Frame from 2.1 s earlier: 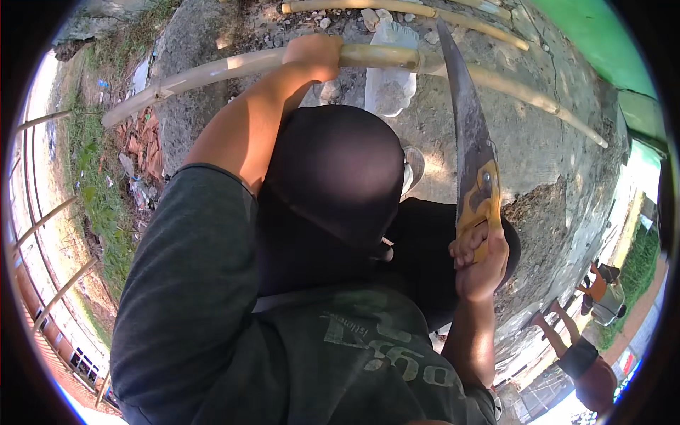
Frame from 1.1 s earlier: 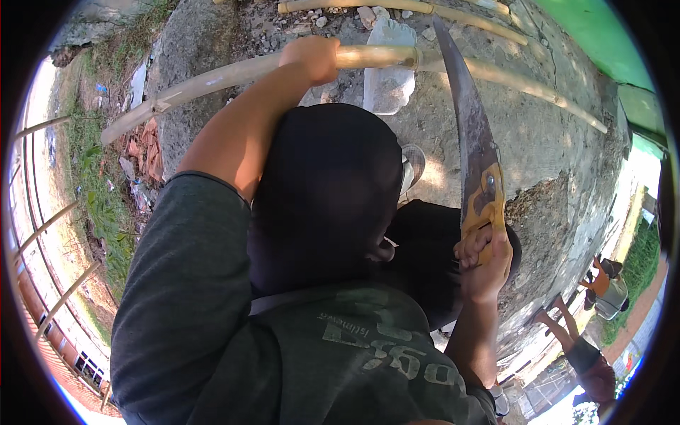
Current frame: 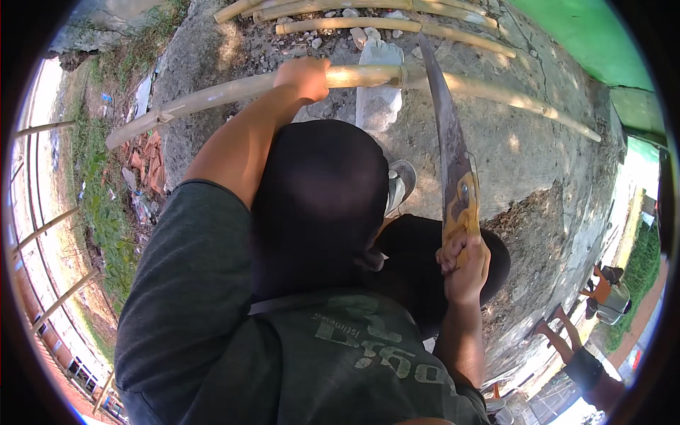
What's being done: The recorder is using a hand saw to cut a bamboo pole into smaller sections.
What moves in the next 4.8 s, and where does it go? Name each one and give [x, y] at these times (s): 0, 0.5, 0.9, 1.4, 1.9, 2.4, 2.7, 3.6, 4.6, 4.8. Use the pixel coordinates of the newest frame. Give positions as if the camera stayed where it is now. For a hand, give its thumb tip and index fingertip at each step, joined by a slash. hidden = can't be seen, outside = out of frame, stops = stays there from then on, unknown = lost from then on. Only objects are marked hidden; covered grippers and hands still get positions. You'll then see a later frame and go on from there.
hand saw with yellow handle: [453, 154] [449, 155] [442, 118] [447, 86] [447, 80] [447, 79] [451, 129] [444, 139] [438, 132] [445, 82]
left hand: [319, 84]/[319, 71] [317, 86]/[318, 72] [314, 86]/[320, 74] [323, 84]/[327, 73] [328, 85]/[330, 72] [327, 88]/[330, 74] [318, 86]/[319, 74] [311, 86]/[315, 75] [309, 89]/[314, 77] [329, 88]/[335, 74]
right hand: [482, 230]/[458, 250] [469, 230]/[448, 248] [463, 182]/[445, 204] [465, 134]/[456, 161] [466, 131]/[453, 155] [465, 122]/[454, 152] [485, 197]/[463, 221] [465, 214]/[447, 235] [464, 203]/[444, 229] [463, 138]/[450, 163]

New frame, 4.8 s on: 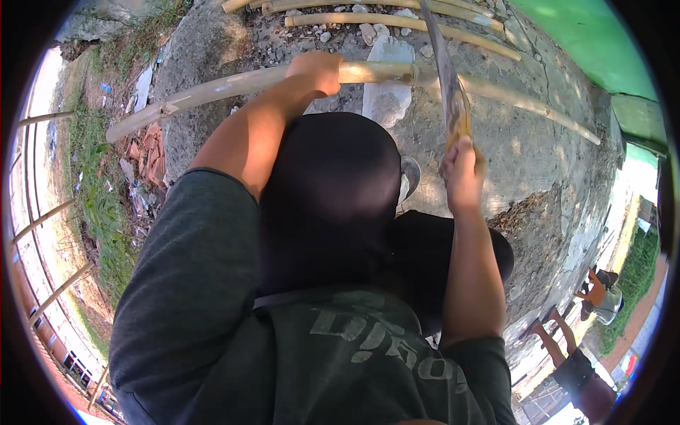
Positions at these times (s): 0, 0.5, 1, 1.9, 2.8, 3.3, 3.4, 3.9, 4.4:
hand saw with yellow handle: [449, 80] [455, 80] [448, 76] [495, 108] [495, 107] [488, 107] [489, 108] [489, 109] [477, 112]
left hand: [332, 83]/[338, 70] [335, 80]/[338, 69] [334, 84]/[335, 69] [327, 90]/[327, 69] [316, 84]/[324, 61] [315, 86]/[325, 59] [321, 87]/[329, 55] [316, 86]/[329, 58] [313, 80]/[322, 58]
right hand: [465, 133]/[453, 157] [485, 121]/[472, 142] [472, 117]/[460, 143] [538, 177]/[502, 183] [536, 175]/[499, 181] [533, 177]/[494, 183] [534, 178]/[494, 184] [532, 179]/[493, 185] [522, 180]/[488, 192]

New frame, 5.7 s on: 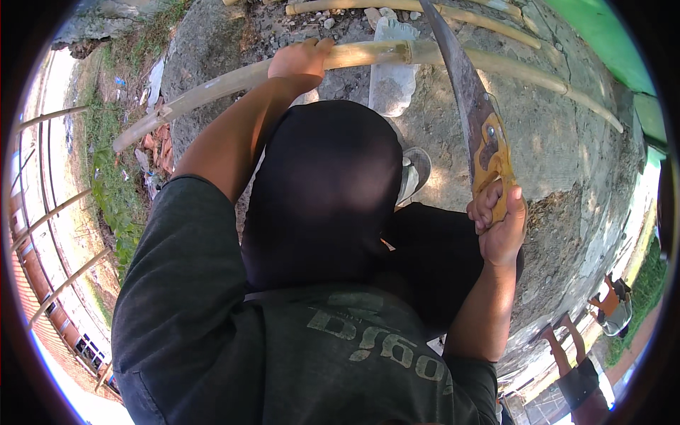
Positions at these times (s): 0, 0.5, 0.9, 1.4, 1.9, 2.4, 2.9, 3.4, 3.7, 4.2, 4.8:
hand saw with yellow handle: [477, 104] [474, 108] [470, 91] [466, 100] [468, 81] [457, 108] [454, 86] [452, 74] [452, 59] [449, 67] [458, 39]
right hand: [524, 185]/[491, 201] [521, 188]/[491, 206] [513, 158]/[486, 183] [510, 173]/[481, 198] [523, 150]/[497, 175] [497, 181]/[472, 207] [493, 155]/[469, 180] [488, 138]/[465, 166] [476, 110]/[459, 140] [469, 123]/[453, 154] [490, 82]/[471, 110]

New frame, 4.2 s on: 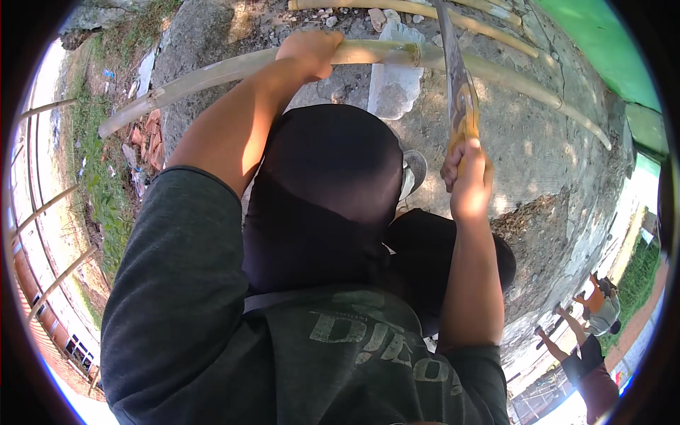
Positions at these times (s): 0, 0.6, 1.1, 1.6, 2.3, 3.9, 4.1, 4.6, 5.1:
hand saw with yellow handle: [459, 80] [469, 53] [463, 51] [464, 62] [458, 86] [460, 134] [466, 93] [458, 104] [462, 91]
right hand: [475, 135]/[457, 163] [496, 97]/[476, 122] [485, 95]/[470, 118] [483, 110]/[466, 135] [483, 151]/[464, 176] [489, 193]/[466, 211] [490, 151]/[470, 172] [476, 166]/[458, 191] [482, 150]/[460, 169]

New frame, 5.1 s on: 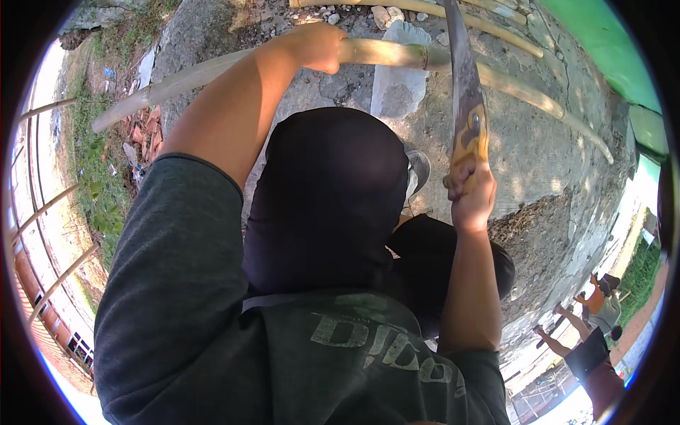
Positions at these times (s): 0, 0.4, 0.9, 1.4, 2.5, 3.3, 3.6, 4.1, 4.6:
hand saw with yellow handle: [467, 93] [465, 138] [498, 90] [512, 117] [482, 112] [475, 75] [485, 103] [479, 117] [475, 117]
right hand: [487, 154]/[465, 173] [485, 212]/[460, 228] [547, 164]/[511, 172] [545, 209]/[507, 197] [516, 180]/[486, 193] [509, 129]/[485, 151] [530, 168]/[505, 188] [518, 181]/[489, 199] [508, 178]/[488, 197]

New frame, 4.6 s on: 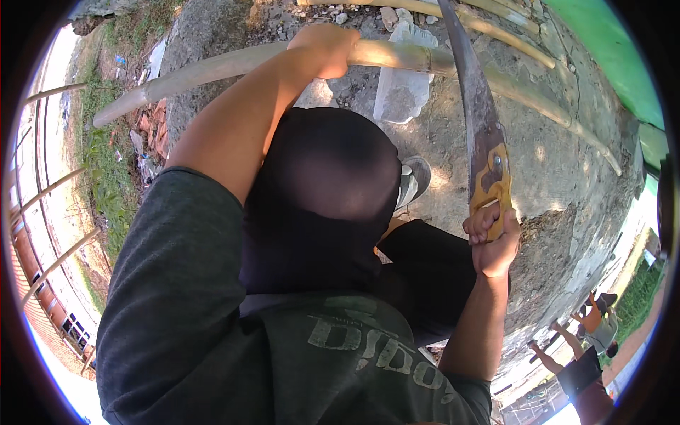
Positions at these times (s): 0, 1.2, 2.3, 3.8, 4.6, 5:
hand saw with yellow handle: [483, 127] [480, 68] [486, 86] [499, 119] [470, 71] [490, 108]
long bamboo pole: [376, 53] [394, 59] [385, 55] [390, 53] [387, 52] [380, 57]
left hand: [336, 60]/[346, 44] [350, 59]/[363, 43] [342, 68]/[349, 52] [355, 57]/[366, 41] [347, 55]/[360, 41] [336, 61]/[350, 46]
right hand: [514, 195]/[490, 213] [500, 121]/[484, 145] [514, 147]/[492, 163] [514, 199]/[515, 187] [470, 135]/[466, 128] [517, 181]/[510, 165]

